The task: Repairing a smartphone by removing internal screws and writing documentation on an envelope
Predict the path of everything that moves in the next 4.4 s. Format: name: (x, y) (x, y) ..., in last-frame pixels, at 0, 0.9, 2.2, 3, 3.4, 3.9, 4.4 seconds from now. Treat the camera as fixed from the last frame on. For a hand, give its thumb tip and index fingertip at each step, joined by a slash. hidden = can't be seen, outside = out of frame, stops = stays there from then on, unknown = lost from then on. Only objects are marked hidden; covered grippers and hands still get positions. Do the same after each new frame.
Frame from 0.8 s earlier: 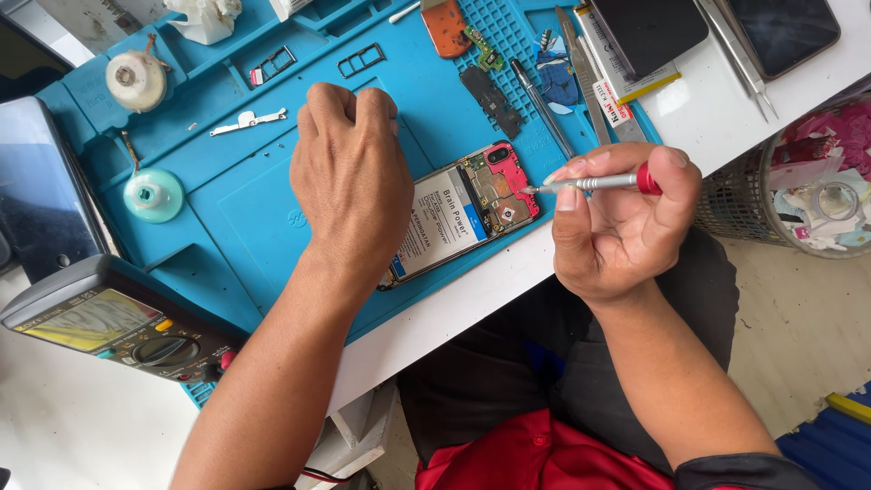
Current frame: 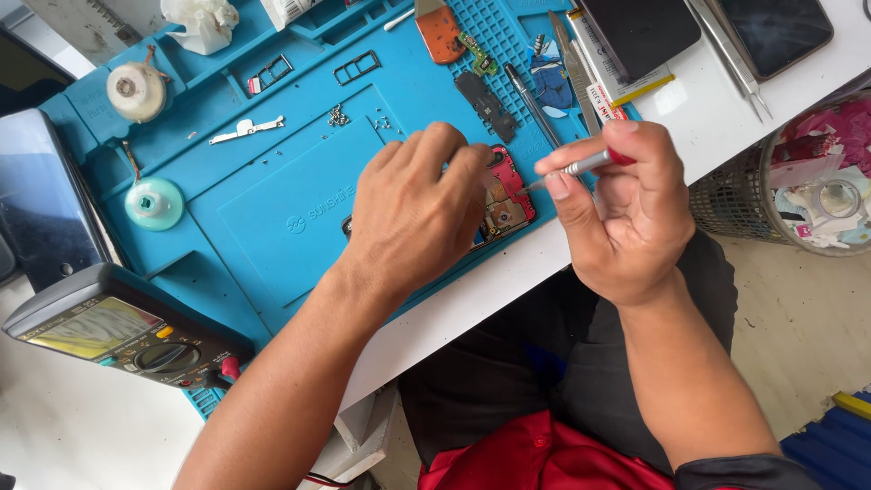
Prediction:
silver precision screwdriver with red cap: (582, 166) (578, 181) (579, 193) (600, 185) (598, 185) (612, 187) (593, 137)
left hand: (485, 167)/(480, 158) (516, 200)/(493, 199) (519, 201)/(501, 200) (523, 204)/(512, 191) (494, 204)/(502, 185) (506, 193)/(502, 189) (381, 137)/(386, 133)
right hand: (561, 178)/(608, 136) (553, 201)/(606, 151) (564, 202)/(606, 175) (575, 198)/(637, 156) (577, 194)/(655, 146) (590, 195)/(695, 147) (580, 148)/(667, 89)

